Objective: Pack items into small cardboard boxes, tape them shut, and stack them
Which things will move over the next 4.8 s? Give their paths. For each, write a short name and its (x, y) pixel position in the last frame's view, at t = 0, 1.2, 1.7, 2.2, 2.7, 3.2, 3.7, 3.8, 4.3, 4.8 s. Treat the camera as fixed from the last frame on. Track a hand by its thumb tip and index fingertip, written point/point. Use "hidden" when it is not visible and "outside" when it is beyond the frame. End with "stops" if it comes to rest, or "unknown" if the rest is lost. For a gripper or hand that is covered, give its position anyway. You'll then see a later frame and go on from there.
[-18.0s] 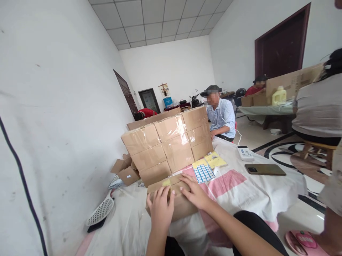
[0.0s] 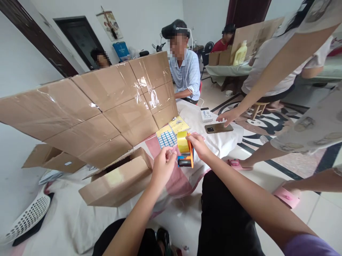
orange and blue tape dispenser with yellow roll: (185, 149) (177, 154) (176, 157) (175, 153) (167, 166) (169, 174) (181, 162) (178, 151) (176, 145) (166, 149)
strip of clear tape: hidden hidden hidden hidden hidden hidden (141, 200) (136, 195) (127, 198) (118, 216)
left hand: (174, 152)/(174, 151) (169, 173)/(172, 175) (172, 184)/(176, 186) (165, 209)/(167, 201) (169, 202)/(171, 202) (172, 205)/(175, 210) (138, 199)/(140, 199) (132, 200)/(136, 199) (127, 205)/(127, 197) (122, 217)/(119, 202)
right hand: (186, 137)/(191, 143) (181, 136)/(180, 148) (178, 138)/(179, 148) (180, 136)/(180, 147) (174, 154)/(175, 166) (176, 152)/(176, 167) (187, 137)/(186, 150) (183, 132)/(181, 143) (179, 130)/(180, 136) (116, 222)/(118, 225)

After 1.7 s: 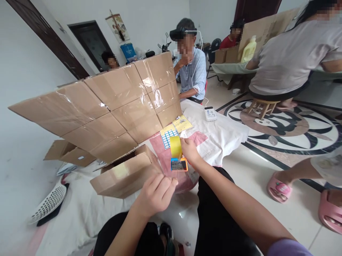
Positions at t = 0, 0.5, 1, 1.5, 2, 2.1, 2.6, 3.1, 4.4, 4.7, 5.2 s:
small cardboard box: (126, 175) (126, 175) (126, 175) (126, 175) (126, 175) (126, 175) (126, 175) (126, 175) (131, 174) stops
orange and blue tape dispenser with yellow roll: (178, 154) (176, 150) (168, 161) (169, 168) (181, 158) (179, 148) (178, 143) (168, 146) stops
strip of clear tape: hidden hidden hidden hidden (145, 193) (140, 187) (132, 189) (123, 204) (122, 164) stops
left hand: (172, 178)/(176, 180) (166, 201)/(168, 193) (169, 194)/(172, 196) (173, 198)/(176, 203) (142, 191)/(144, 192) (137, 191)/(140, 192) (131, 196)/(132, 188) (127, 205)/(124, 193) (128, 179)/(113, 158) (129, 179)/(115, 157) (121, 184)/(131, 169)
right hand: (180, 136)/(181, 145) (182, 133)/(181, 144) (174, 150)/(176, 161) (176, 149)/(177, 163) (187, 135)/(186, 147) (184, 130)/(183, 140) (181, 128)/(182, 135) (122, 208)/(123, 211) (126, 159)/(128, 158) (125, 161)/(127, 159) (132, 162)/(137, 160)

